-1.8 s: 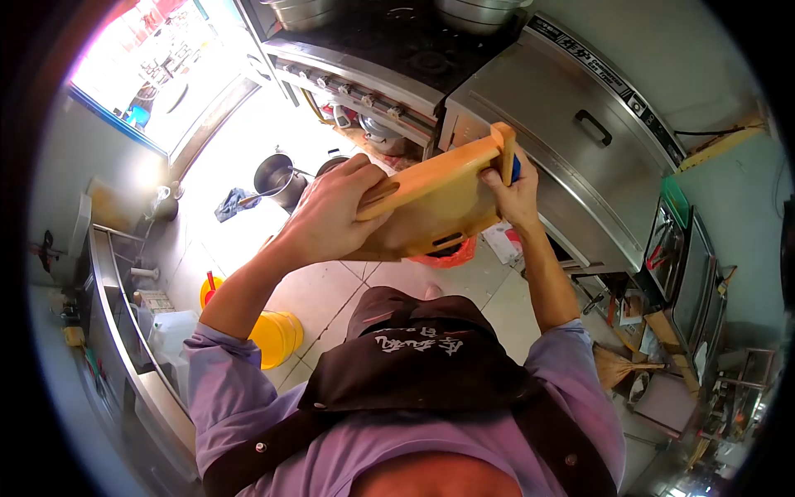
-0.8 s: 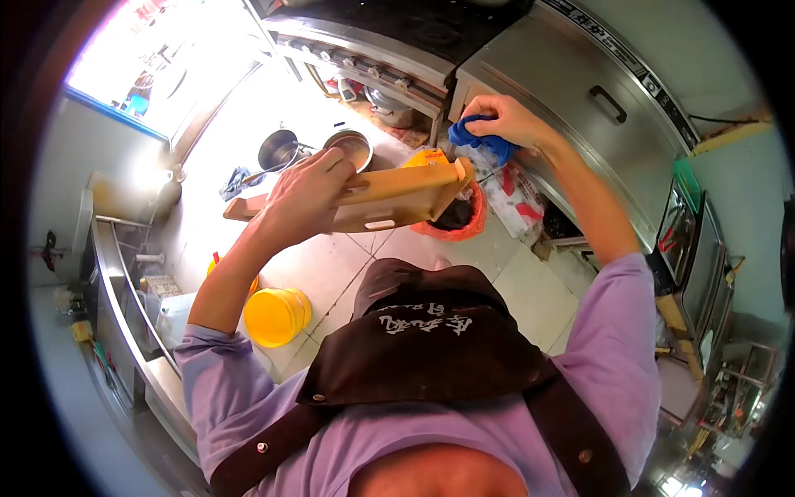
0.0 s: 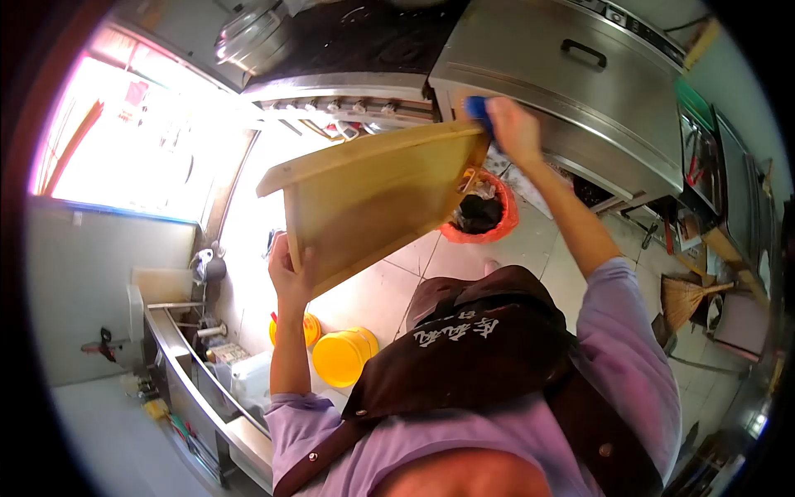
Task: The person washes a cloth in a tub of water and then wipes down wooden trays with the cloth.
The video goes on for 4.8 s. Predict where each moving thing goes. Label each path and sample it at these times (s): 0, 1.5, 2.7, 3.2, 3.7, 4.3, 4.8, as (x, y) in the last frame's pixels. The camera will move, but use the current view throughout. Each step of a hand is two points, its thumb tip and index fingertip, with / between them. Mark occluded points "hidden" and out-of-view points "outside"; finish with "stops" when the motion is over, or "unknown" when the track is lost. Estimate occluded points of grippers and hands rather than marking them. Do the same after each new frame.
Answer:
wooden serving tray: (379, 199) (402, 198) (432, 211) (401, 179) (368, 171) (373, 179) (408, 181)
blue cloth: (479, 112) (533, 151) (386, 146) (499, 121) (400, 249) (469, 145) (321, 131)
left hand: (309, 247)/(305, 241) (315, 248)/(321, 251) (361, 234)/(364, 213) (338, 223)/(337, 203) (327, 214)/(323, 196) (320, 218)/(317, 203) (346, 208)/(347, 187)
right hand: (492, 104)/(491, 108) (533, 91)/(512, 101) (396, 147)/(374, 131) (509, 142)/(498, 116) (412, 261)/(406, 247) (462, 126)/(458, 114) (314, 141)/(312, 119)

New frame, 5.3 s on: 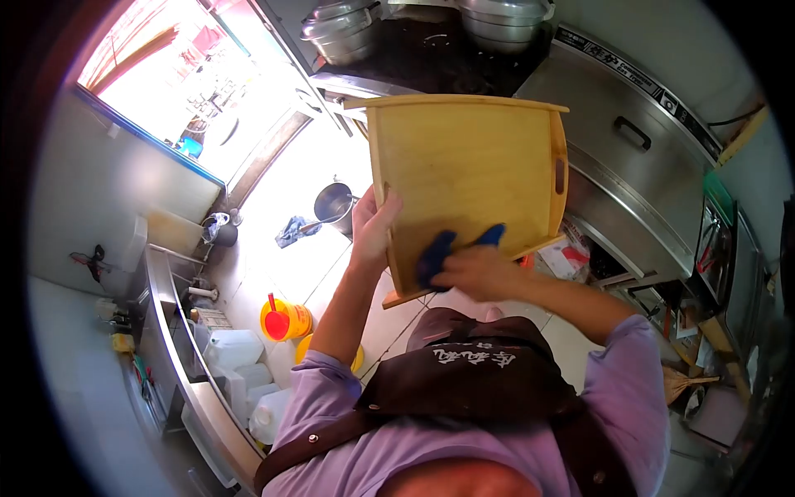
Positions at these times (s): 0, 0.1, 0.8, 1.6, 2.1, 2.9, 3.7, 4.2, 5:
wooden serving tray: (466, 180) (465, 179) (473, 192) (478, 176) (480, 188) (456, 187) (469, 183) (470, 144) (486, 159)
blue cloth: (445, 255) (479, 228) (568, 145) (580, 164) (585, 119) (556, 165) (584, 209) (539, 211) (557, 125)
left hand: (389, 193)/(397, 183) (395, 191)/(400, 184) (402, 217)/(396, 196) (410, 207)/(396, 188) (406, 212)/(399, 190) (392, 205)/(388, 184) (373, 196)/(379, 186) (385, 185)/(384, 175) (404, 132)/(399, 112)
right hand: (460, 282)/(439, 278) (493, 241)/(478, 229) (588, 139)/(588, 133) (587, 150)/(583, 144) (573, 133)/(580, 116) (551, 163)/(556, 165) (586, 177)/(567, 184) (583, 180)/(554, 163) (537, 148)/(531, 124)

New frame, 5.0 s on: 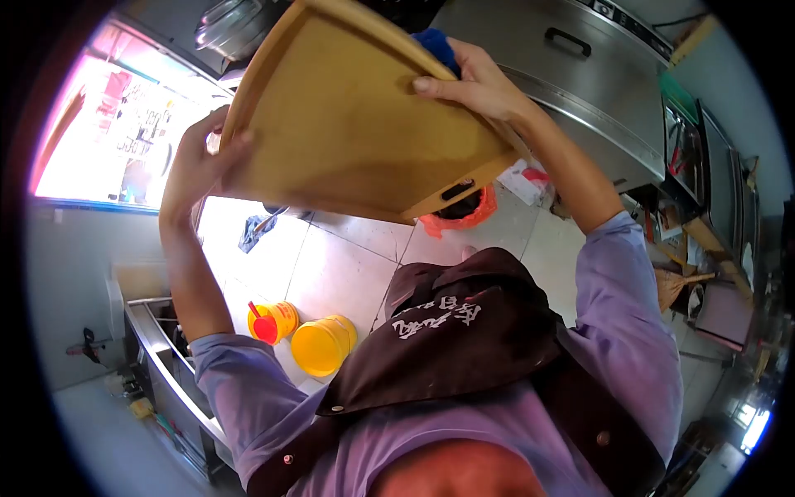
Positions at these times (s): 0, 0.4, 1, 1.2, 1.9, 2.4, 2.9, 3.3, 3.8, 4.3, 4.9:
wooden serving tray: (354, 124) (388, 169) (423, 172) (388, 171) (351, 174) (339, 173) (384, 249) (558, 340) (613, 410) (605, 421) (655, 426)
blue cloth: (435, 50) (490, 92) (333, 117) (457, 83) (415, 79) (426, 199) (432, 214) (535, 285) (700, 393) (671, 406) (615, 403)
left hand: (252, 134)/(247, 112) (285, 179)/(292, 171) (334, 184)/(337, 169) (311, 208)/(312, 187) (291, 217)/(288, 194) (294, 228)/(289, 206) (335, 282)/(329, 264) (511, 359)/(509, 339) (591, 405)/(603, 387) (592, 405)/(607, 388) (640, 426)/(657, 408)
right hand: (412, 89)/(403, 60) (495, 94)/(498, 85) (365, 141)/(351, 124) (472, 105)/(468, 93) (426, 91)/(419, 73) (430, 211)/(435, 202) (451, 192)/(443, 182) (520, 323)/(534, 297) (678, 399)/(709, 392) (663, 409)/(676, 403) (601, 418)/(614, 407)

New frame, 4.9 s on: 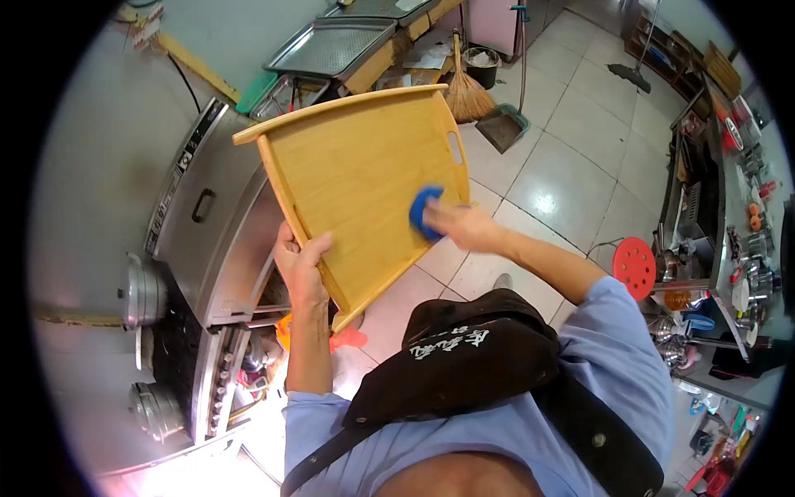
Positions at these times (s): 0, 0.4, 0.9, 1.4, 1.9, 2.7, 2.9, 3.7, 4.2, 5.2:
wooden serving tray: (363, 193) (458, 95) (563, 53) (552, 5) outside outside outside (621, 0) (629, 5) (676, 29)
blue cloth: (426, 214) (586, 150) (600, 120) (597, 71) (623, 88) (585, 6) (602, 5) (634, 18) (644, 17) (695, 49)
left hand: (326, 235)/(313, 215) (430, 118)/(412, 95) (556, 53)/(544, 36) outside outside outside outside outside outside (666, 11)/(667, 14)
right hand: (454, 227)/(429, 216) (583, 141)/(580, 136) (602, 136)/(596, 123) (591, 63)/(587, 61) (627, 83)/(627, 86) (591, 1)/(581, 3) (609, 1)/(603, 2) (638, 15)/(635, 17) (647, 15)/(645, 16) (696, 48)/(695, 49)

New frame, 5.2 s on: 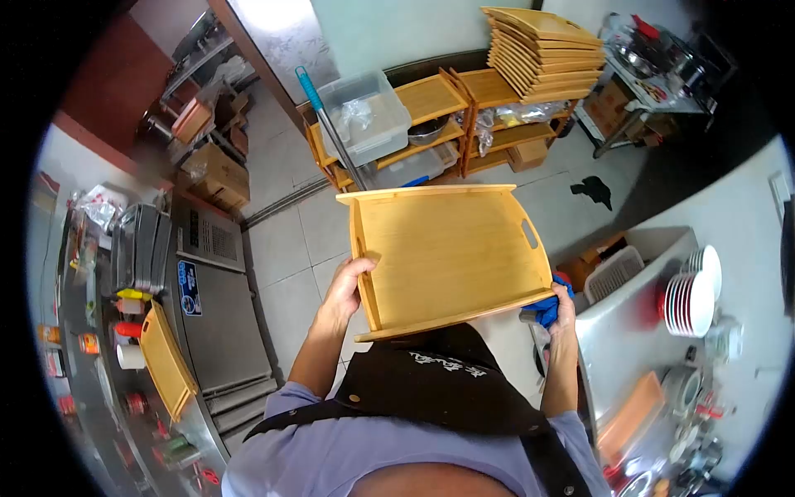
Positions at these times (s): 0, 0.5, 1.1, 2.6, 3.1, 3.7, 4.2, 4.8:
wooden serving tray: (445, 258) (470, 142) (378, 82) (358, 90) stops
blue cloth: (548, 306) (562, 188) (447, 78) (413, 107) (468, 108) (545, 109) (581, 128) (575, 112)
wooden serving tray: (544, 27) (544, 27) (544, 27) (544, 27) (544, 27) (544, 27) (545, 32) (523, 20)
left hand: (372, 263)/(381, 254) (412, 145)/(415, 149) (326, 108)/(324, 115) (345, 106)/(323, 107) (364, 101)/(357, 103) (487, 30)/(484, 34) (528, 21)/(525, 27) (504, 14)/(496, 13)
right hand: (553, 284)/(547, 279) (563, 172)/(559, 167) (440, 73)/(437, 73) (407, 97)/(406, 102) (469, 95)/(470, 101) (549, 99)/(547, 105) (583, 120)/(581, 124) (575, 105)/(573, 107)

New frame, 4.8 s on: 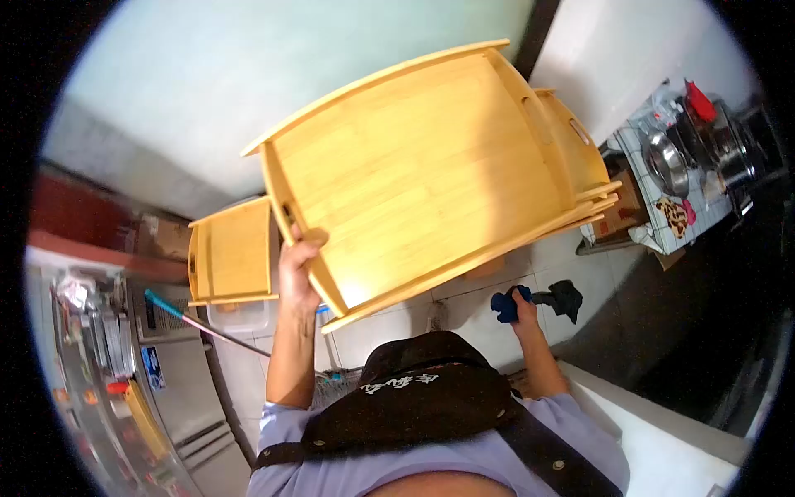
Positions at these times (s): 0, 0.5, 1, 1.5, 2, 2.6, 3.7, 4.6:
blue cloth: (508, 303) (323, 332) (179, 416) (221, 428) (195, 459) (256, 435) (205, 458) (229, 442)
wooden serving tray: (416, 180) (236, 403) (238, 495) outside outside outside outside outside
left hand: (318, 246)/(317, 224) (241, 469)/(228, 451) outside outside outside outside outside outside
right hand: (514, 290)/(511, 290) (317, 338)/(311, 310) (177, 408)/(171, 409) (208, 428)/(212, 427) (199, 449)/(197, 456) (250, 438)/(247, 436) (210, 450)/(205, 460) (215, 447)/(219, 437)

